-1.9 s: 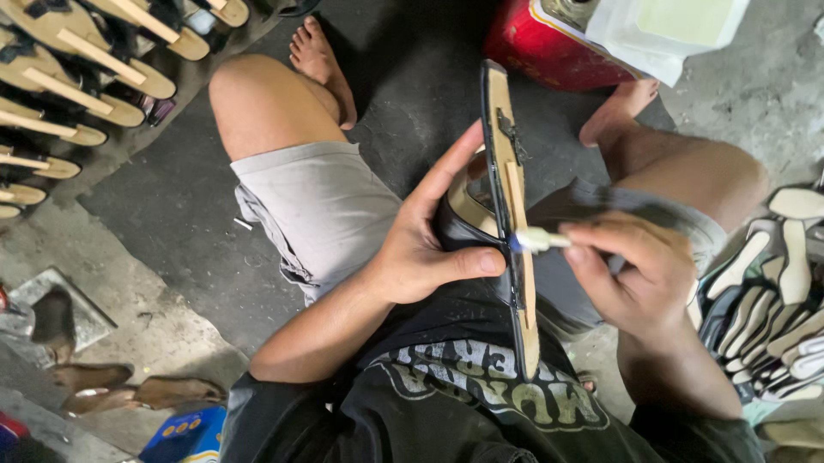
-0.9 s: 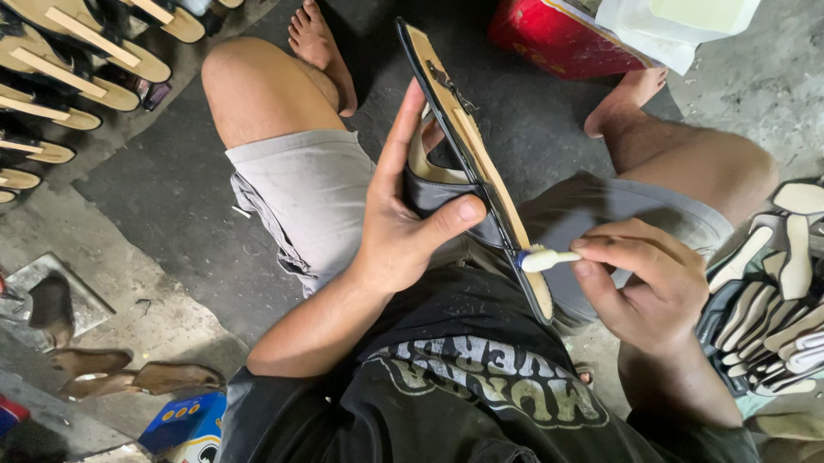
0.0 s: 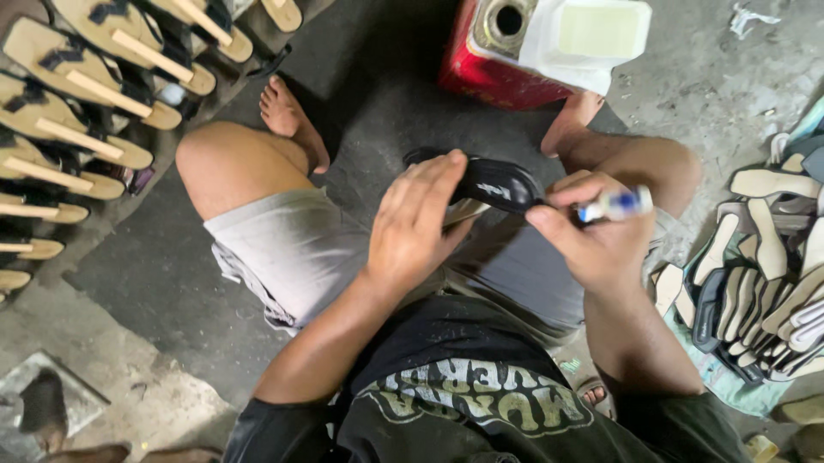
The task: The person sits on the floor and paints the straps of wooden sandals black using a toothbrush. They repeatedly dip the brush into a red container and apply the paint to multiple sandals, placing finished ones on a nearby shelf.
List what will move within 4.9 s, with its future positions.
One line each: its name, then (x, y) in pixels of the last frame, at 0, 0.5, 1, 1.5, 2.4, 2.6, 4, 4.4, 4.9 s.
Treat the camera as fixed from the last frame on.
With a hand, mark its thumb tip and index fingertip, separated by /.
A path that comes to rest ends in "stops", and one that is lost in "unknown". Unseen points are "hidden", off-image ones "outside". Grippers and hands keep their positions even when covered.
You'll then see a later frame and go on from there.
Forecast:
white and blue toothbrush: (600, 210) (621, 39) (553, 177) (501, 240) (526, 190) (527, 194) (506, 232) (506, 228) (653, 42)
black-strapped sandal with tan sole: (474, 183) (443, 193) (441, 190) (453, 197) (473, 242) (465, 249) (447, 261) (428, 223) (446, 231)
left hand: (470, 215)/(459, 153) (466, 219)/(412, 152) (438, 214)/(415, 211) (451, 227)/(439, 223) (463, 261)/(460, 186) (457, 261)/(460, 177) (429, 231)/(432, 157) (385, 168)/(401, 127) (413, 196)/(419, 158)
right hand: (535, 210)/(560, 205) (629, 50)/(620, 39) (559, 185)/(555, 166) (504, 243)/(503, 231) (527, 197)/(531, 182) (528, 195)/(536, 185) (513, 229)/(514, 225) (522, 230)/(518, 221) (641, 42)/(634, 32)

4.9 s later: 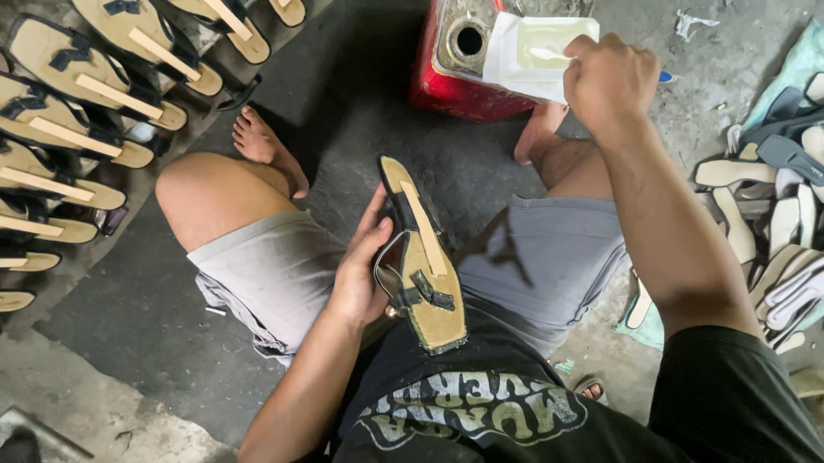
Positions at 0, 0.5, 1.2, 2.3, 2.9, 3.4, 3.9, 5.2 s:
white and blue toothbrush: (592, 63) (514, 217) (485, 249) (503, 286) (507, 321) (478, 176) (453, 254) (376, 221)
black-strapped sandal with tan sole: (421, 255) (423, 243) (436, 243) (436, 228) (432, 227) (434, 234) (463, 185) hidden
left hand: (385, 224)/(388, 187) (391, 234)/(352, 173) (408, 245)/(362, 181) (398, 238)/(349, 175) (393, 235)/(346, 173) (372, 246)/(351, 180) (417, 270)/(278, 204) unknown
right hand: (582, 64)/(574, 55) (516, 221)/(512, 207) (486, 251)/(488, 242) (502, 286)/(505, 275) (507, 312)/(506, 304) (472, 202)/(452, 197) (478, 183)/(451, 144) (367, 248)/(366, 233)

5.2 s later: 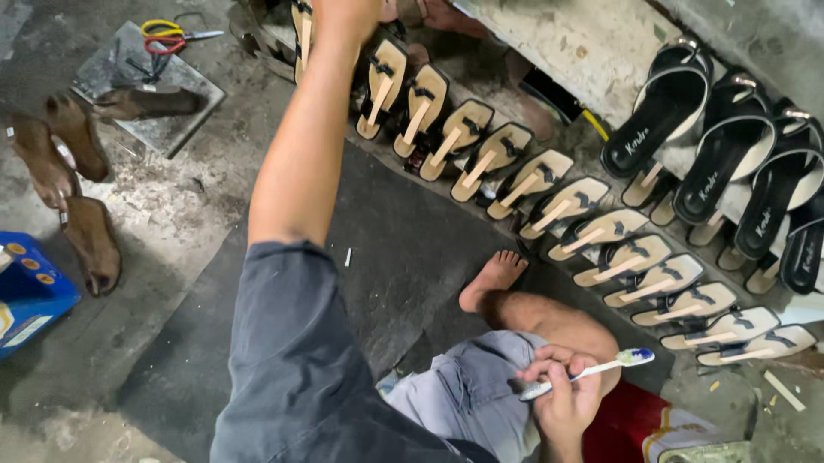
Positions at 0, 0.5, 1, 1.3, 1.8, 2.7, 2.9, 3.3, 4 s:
white and blue toothbrush: (587, 373) (575, 367) (592, 364) (580, 382) outside outside outside outside outside
black-strapped sandal with tan sole: (657, 113) (657, 113) (657, 113) (657, 113) (749, 78) outside outside outside outside
right hand: (554, 364)/(569, 363) (542, 360)/(557, 362) (543, 364)/(560, 360) (537, 381)/(555, 373) outside outside outside outside outside

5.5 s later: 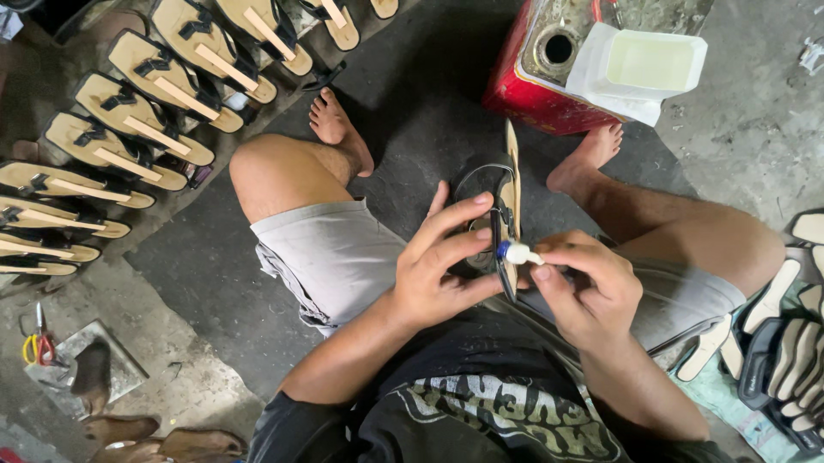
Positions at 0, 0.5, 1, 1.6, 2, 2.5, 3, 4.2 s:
white and blue toothbrush: (538, 260) (539, 273) (549, 249) (571, 264) (667, 86) (673, 121) (558, 204) (569, 208)
black-strapped sandal with tan sole: (505, 212) (511, 240) (509, 255) (493, 271) (493, 294) (476, 258) (512, 276) (511, 300)
left hand: (509, 280)/(483, 236) (512, 308)/(486, 211) (510, 318)/(496, 212) (473, 278)/(485, 185) (469, 330)/(495, 212) (451, 259)/(459, 175) (500, 329)/(502, 217) (485, 342)/(496, 221)
right hand: (537, 264)/(545, 252) (543, 271)/(551, 261) (550, 251)/(560, 241) (568, 265)/(574, 252) (673, 100)/(673, 86) (675, 124)/(674, 114) (557, 215)/(560, 202) (566, 220)/(570, 213)

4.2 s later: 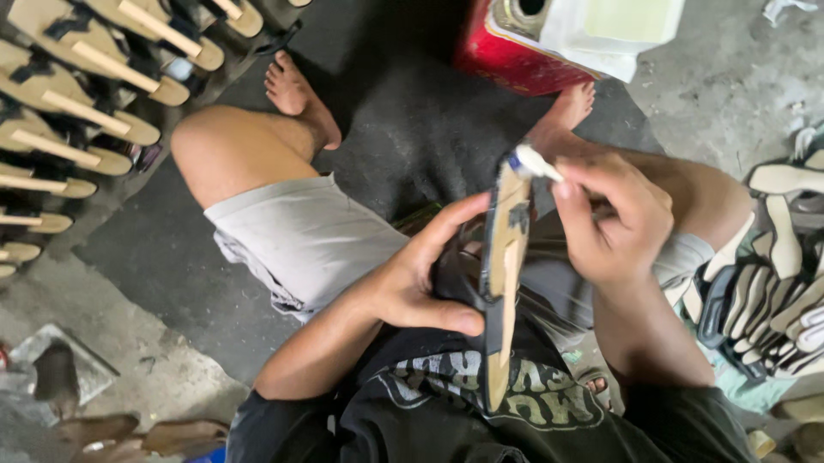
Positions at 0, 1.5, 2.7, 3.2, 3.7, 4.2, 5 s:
white and blue toothbrush: (558, 177) (543, 219) (537, 257) (540, 252) (552, 274) (575, 292) (654, 53)
black-strapped sandal with tan sole: (500, 280) (471, 217) (459, 219) (447, 205) (445, 206) (444, 191) (463, 165)
left hand: (474, 326)/(480, 196) (456, 234)/(427, 131) (454, 234)/(398, 130) (453, 226)/(376, 131) (443, 219)/(372, 126) (423, 194)/(370, 121) (484, 198)/(436, 127)
right hand: (555, 192)/(559, 183) (556, 220)/(550, 206) (544, 252)/(543, 241) (552, 250)/(551, 237) (555, 266)/(561, 255) (562, 291)/(576, 262) (656, 77)/(661, 65)

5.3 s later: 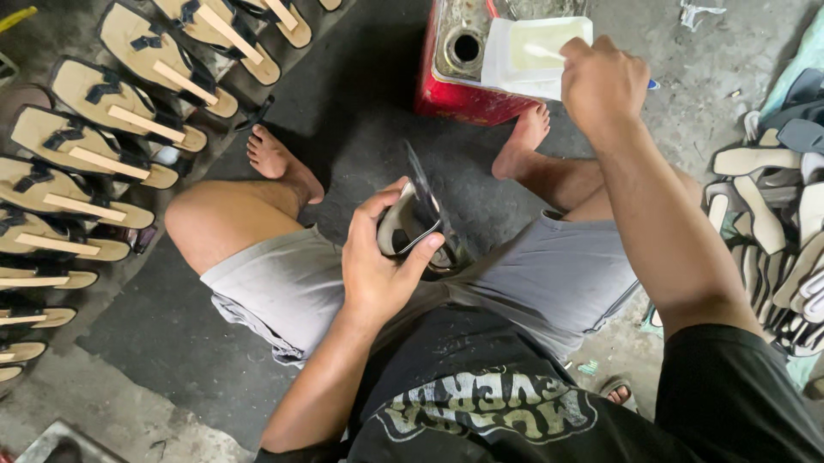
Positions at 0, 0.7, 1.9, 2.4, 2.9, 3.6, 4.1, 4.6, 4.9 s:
white and blue toothbrush: (579, 62) (471, 274) (476, 264) (496, 184) (488, 215) (491, 235) (486, 247) (531, 218) (585, 41)
black-strapped sandal with tan sole: (422, 216) (421, 228) (434, 236) (440, 281) (428, 283) (425, 269) (412, 248) (406, 221) (420, 243)
left hand: (438, 236)/(390, 195) (421, 242)/(400, 253) (436, 255)/(408, 211) (432, 285)/(433, 216) (422, 278)/(422, 202) (409, 262)/(396, 191) (402, 253)/(376, 184) (384, 228)/(354, 166) (383, 217)/(377, 171)
right hand: (577, 64)/(571, 58) (481, 270)/(473, 258) (478, 267)/(480, 257) (500, 197)/(503, 181) (493, 215)/(498, 206) (489, 240)/(494, 233) (490, 246)/(492, 240) (533, 210)/(534, 201) (598, 51)/(589, 40)

